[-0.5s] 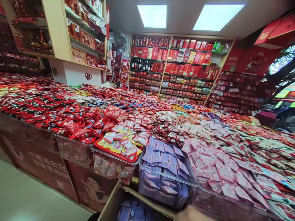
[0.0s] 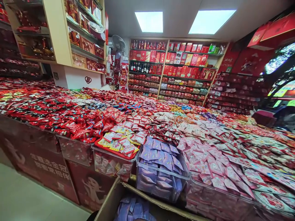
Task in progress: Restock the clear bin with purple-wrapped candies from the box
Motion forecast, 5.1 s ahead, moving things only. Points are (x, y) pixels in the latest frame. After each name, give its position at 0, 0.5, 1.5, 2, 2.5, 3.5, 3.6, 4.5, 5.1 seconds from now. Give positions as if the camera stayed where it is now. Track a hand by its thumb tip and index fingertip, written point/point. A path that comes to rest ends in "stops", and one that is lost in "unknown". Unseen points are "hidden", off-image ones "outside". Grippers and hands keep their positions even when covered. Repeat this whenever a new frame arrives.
handful of purple-wrapped candies: hidden (171, 220) (178, 214) (177, 215) outside outside outside outside outside
left hand: (160, 214)/(163, 208) outside (176, 211)/(185, 213) outside outside outside outside outside outside

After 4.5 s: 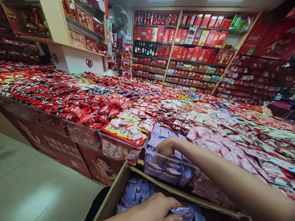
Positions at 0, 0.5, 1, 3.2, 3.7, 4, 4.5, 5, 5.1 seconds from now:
handful of purple-wrapped candies: (183, 213) (184, 215) (183, 217) hidden (182, 188) (186, 197) stops
right hand: (160, 170)/(159, 167) (164, 165)/(161, 164) (164, 161)/(161, 158) (162, 156)/(160, 157) (200, 188)/(194, 180) (194, 193)/(191, 196) (189, 203)/(190, 200) (190, 205)/(188, 199) (189, 206)/(185, 198)

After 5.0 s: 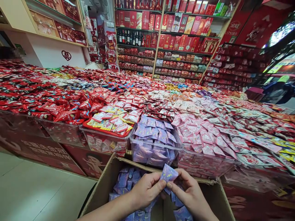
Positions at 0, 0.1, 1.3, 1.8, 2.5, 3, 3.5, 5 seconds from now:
handful of purple-wrapped candies: (168, 176) (167, 175) (166, 181) (165, 181) (164, 179) (161, 167) (163, 170) (158, 179)
left hand: (168, 182)/(174, 186) (169, 185)/(174, 182) (166, 189)/(163, 192) (166, 190)/(168, 189) (165, 187)/(164, 189) (163, 174)/(168, 174) (165, 180)/(168, 181) (163, 182)/(159, 190)
right hand: (169, 183)/(168, 178) (169, 183)/(166, 178) (152, 154)/(152, 151) (153, 158)/(154, 153) (152, 148)/(152, 148) (169, 170)/(165, 166) (166, 179)/(164, 175) (137, 150)/(140, 148)

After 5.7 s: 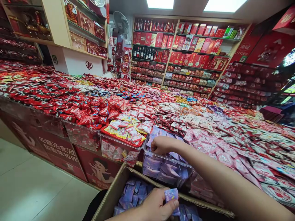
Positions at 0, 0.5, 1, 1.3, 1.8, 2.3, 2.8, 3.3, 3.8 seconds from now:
handful of purple-wrapped candies: (171, 197) (171, 198) (172, 203) (172, 204) (172, 201) (172, 203) (172, 193) (175, 200) (178, 195)
left hand: (179, 203)/(175, 210) (176, 203)/(177, 210) (175, 210)/(179, 214) (173, 211)/(178, 215) (175, 209)/(178, 216) (173, 209)/(176, 215) (179, 198)/(182, 195) (172, 182)/(179, 180) (185, 204)/(183, 185)
right hand: (157, 155)/(154, 157) (170, 157)/(170, 158) (198, 179)/(191, 155) (179, 156)/(176, 158) (169, 170)/(172, 165) (168, 171)/(169, 165) (182, 168)/(184, 173) (179, 198)/(176, 198) (184, 192)/(180, 192)

